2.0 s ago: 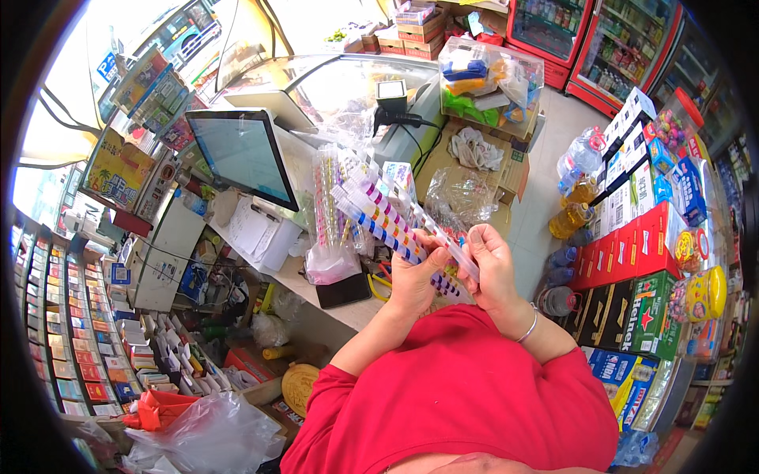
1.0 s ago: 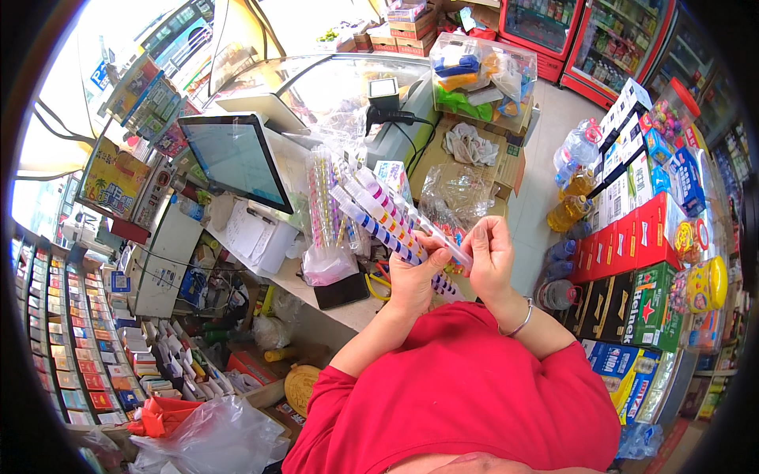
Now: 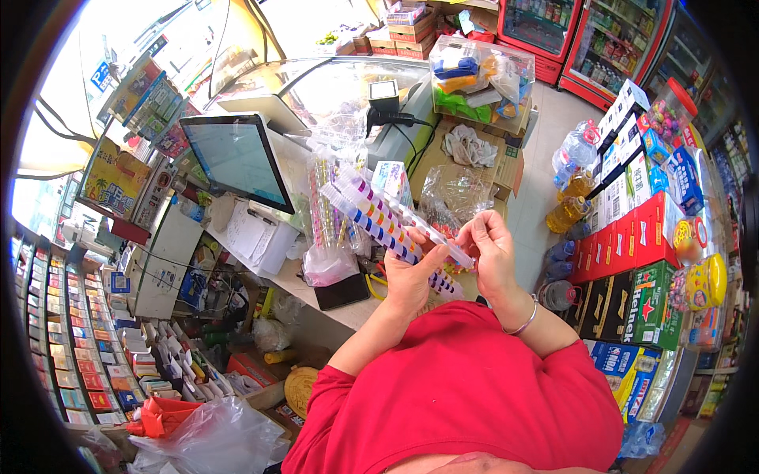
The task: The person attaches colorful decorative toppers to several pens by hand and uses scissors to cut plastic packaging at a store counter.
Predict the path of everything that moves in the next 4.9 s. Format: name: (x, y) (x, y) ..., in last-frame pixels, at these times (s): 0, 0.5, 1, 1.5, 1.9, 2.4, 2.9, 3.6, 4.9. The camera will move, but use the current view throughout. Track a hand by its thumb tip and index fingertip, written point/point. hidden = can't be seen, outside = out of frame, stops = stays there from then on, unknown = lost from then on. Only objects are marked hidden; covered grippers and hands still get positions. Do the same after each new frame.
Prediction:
bundle of colorful striped plastic sticks: (393, 233) (432, 239) (436, 245) (440, 250) (433, 245) (429, 239) (439, 246) (429, 241) (419, 237)
clear plastic stick with silver stripes: (428, 231) (475, 204) (486, 200) (490, 200) (487, 188) (493, 187) (493, 183) (498, 181) (514, 180)
left hand: (443, 251)/(422, 240) (472, 268)/(459, 259) (467, 271)/(457, 259) (462, 266)/(457, 255) (461, 267)/(451, 253) (464, 257)/(453, 246) (463, 255)/(460, 244) (461, 258)/(452, 239) (470, 266)/(453, 249)
right hand: (477, 216)/(472, 226) (486, 162)/(479, 169) (501, 152)/(495, 158) (506, 147)/(502, 158) (532, 149)/(521, 149) (500, 153)/(493, 157) (532, 147)/(517, 150) (527, 161)/(515, 168) (537, 183)/(526, 175)

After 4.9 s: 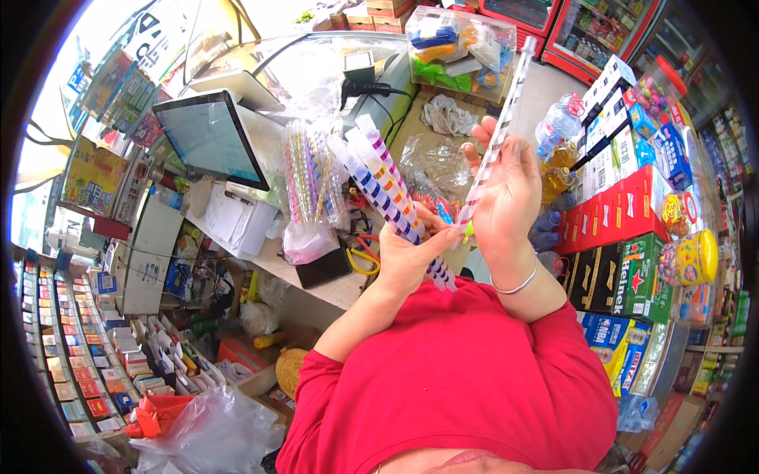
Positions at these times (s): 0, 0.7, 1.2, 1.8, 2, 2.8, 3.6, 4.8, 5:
bundle of colorful striped plastic sticks: (397, 205) (400, 206) (412, 213) (419, 216) (414, 213) (422, 216) (387, 210) stops
clear plastic stick with silver stripes: (496, 142) (482, 147) (465, 148) (461, 137) (462, 135) (436, 159) (360, 162) (338, 156) (333, 157)
left hand: (453, 234)/(433, 217) (454, 227)/(433, 213) (446, 231)/(434, 214) (449, 231)/(440, 217) (452, 232)/(439, 213) (454, 249)/(456, 229) (418, 204)/(407, 181) stops
right hand: (520, 145)/(508, 137) (472, 147)/(466, 147) (481, 142)/(470, 147) (491, 144)/(480, 148) (476, 155)/(466, 160) (466, 153)/(453, 155) (454, 188)/(447, 185) (443, 193)/(440, 196) (448, 190)/(455, 189)

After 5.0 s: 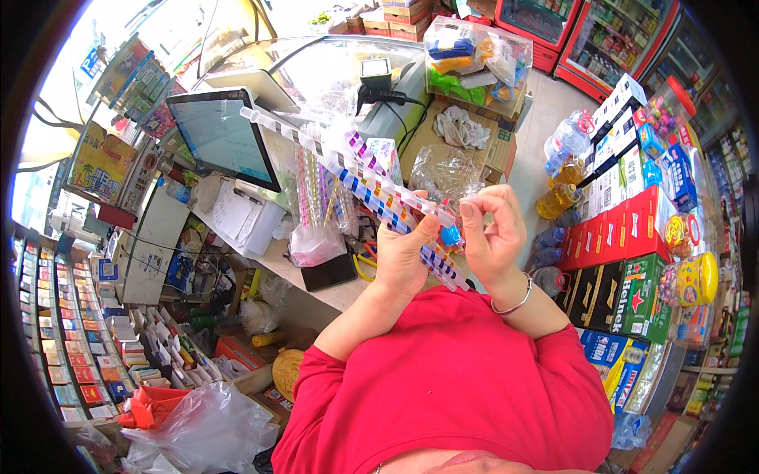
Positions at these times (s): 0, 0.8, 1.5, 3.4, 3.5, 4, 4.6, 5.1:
bundle of colorful striped plastic sticks: (398, 214) (398, 215) (396, 216) (388, 216) (387, 216) (379, 215) (368, 221) (370, 262)
clear plastic stick with silver stripes: (350, 164) (359, 155) (356, 155) (345, 165) (346, 165) (330, 177) (316, 227) (366, 325)
left hand: (431, 216)/(419, 192) (432, 222)/(428, 207) (433, 218)/(427, 208) (425, 224)/(418, 205) (425, 225)/(419, 206) (427, 225)/(419, 208) (425, 228)/(410, 212) (431, 232)/(416, 231)
right hand: (462, 204)/(468, 204) (453, 207)/(455, 208) (447, 218)/(448, 216) (471, 224)/(456, 229) (461, 225)/(451, 228) (455, 223)/(451, 223) (454, 213)/(453, 208) (450, 207)/(453, 210)

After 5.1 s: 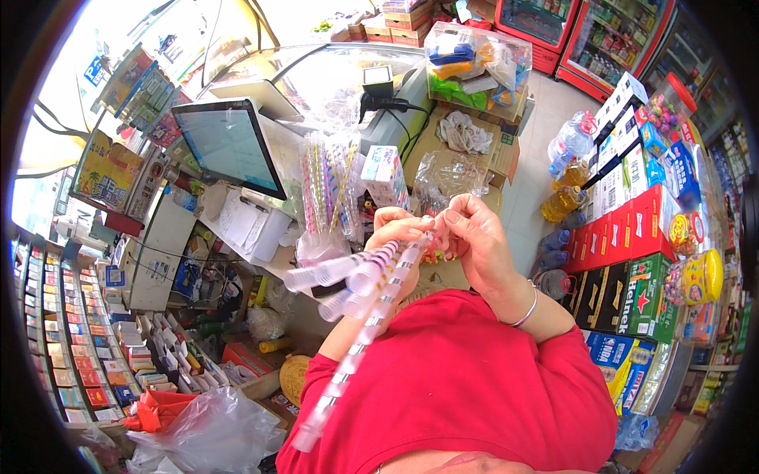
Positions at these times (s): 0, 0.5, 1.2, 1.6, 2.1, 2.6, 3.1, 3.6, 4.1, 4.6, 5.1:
bundle of colorful striped plastic sticks: (374, 268) (400, 263) (368, 225) (400, 206) (411, 209) (420, 225) (418, 225) (413, 206) (409, 211) (411, 216) (403, 216)
clear plastic stick with silver stripes: (370, 329) (418, 323) (436, 298) (438, 248) (446, 239) (454, 250) (445, 250) (440, 253) (435, 258) (431, 259) (429, 258)
left hand: (433, 237)/(418, 236) (432, 233)/(422, 223) (427, 272)/(423, 243) (445, 240)/(426, 213) (456, 243)/(443, 213) (452, 253)/(455, 221) (438, 245)/(447, 223) (451, 228)/(439, 193) (450, 234)/(436, 196) (447, 243)/(428, 207) (442, 240)/(427, 205)
right hand: (450, 212)/(454, 215) (440, 210)/(447, 205) (457, 203)/(476, 186) (476, 165)/(492, 159) (486, 164)/(502, 159) (485, 184)/(502, 171) (467, 187)/(481, 175) (462, 189)/(478, 177) (453, 201)/(464, 190) (449, 220)/(457, 204) (451, 199)/(465, 173)

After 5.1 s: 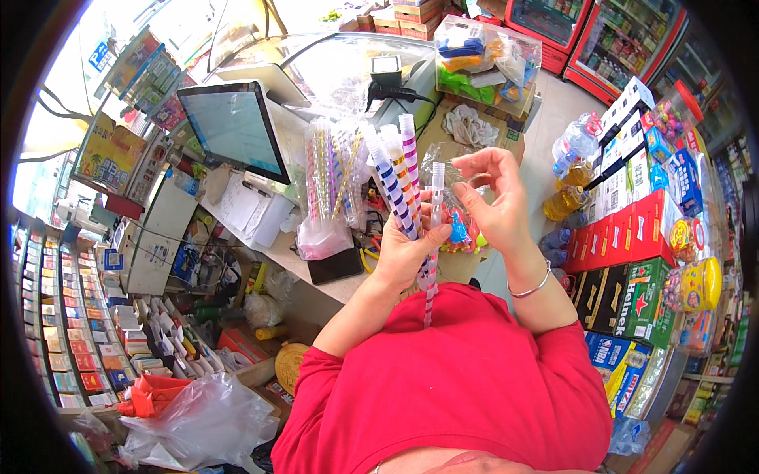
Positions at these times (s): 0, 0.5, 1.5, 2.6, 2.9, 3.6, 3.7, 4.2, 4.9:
bundle of colorful striped plastic sticks: (409, 204) (419, 208) (426, 214) (419, 229) (422, 229) (409, 218) (411, 216) (407, 202) (425, 189)
clear plastic stick with silver stripes: (433, 246) (436, 252) (446, 243) (443, 254) (446, 245) (465, 200) (467, 199) (460, 244) (425, 254)
left hand: (447, 230)/(433, 194) (455, 234)/(443, 203) (450, 227)/(454, 207) (448, 263)/(435, 247) (450, 255)/(443, 243) (429, 244)/(429, 231) (431, 249)/(432, 236) (423, 217)/(438, 211) (453, 208)/(463, 185)
right hand: (458, 189)/(474, 163) (448, 192)/(441, 154) (449, 182)/(446, 148) (443, 180)/(440, 155) (452, 172)/(448, 147) (502, 125)/(509, 110) (500, 127)/(506, 111) (471, 145)/(472, 127) (469, 174)/(470, 147)

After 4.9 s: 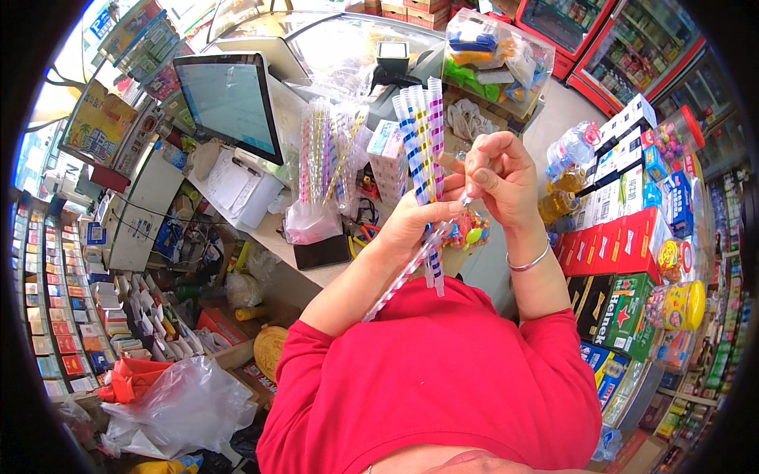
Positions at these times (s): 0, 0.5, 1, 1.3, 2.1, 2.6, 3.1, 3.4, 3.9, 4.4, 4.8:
bundle of colorful striped plastic sticks: (428, 184) (428, 175) (412, 172) (429, 186) (401, 177) (402, 176) (403, 169) (400, 165) (377, 172) stops
clear plastic stick with silver stripes: (423, 252) (429, 248) (421, 226) (423, 223) (425, 218) (431, 223) (431, 230) (425, 233) (411, 240) stops
left hand: (456, 208)/(467, 184) (461, 209)/(466, 177) (444, 189)/(441, 159) (445, 194)/(443, 167) (437, 191)/(429, 158) (441, 196)/(426, 158) (435, 180)/(434, 162) (428, 183)/(427, 160) (405, 184)/(402, 158) stops
right hand: (478, 175)/(482, 147) (490, 172)/(496, 144) (484, 170)/(510, 136) (461, 172)/(497, 135) (461, 174)/(492, 140) (456, 168)/(484, 139) (450, 177)/(475, 145) (455, 175)/(469, 145) (452, 187)/(439, 178) (429, 195)/(423, 185) (431, 187)/(427, 182)

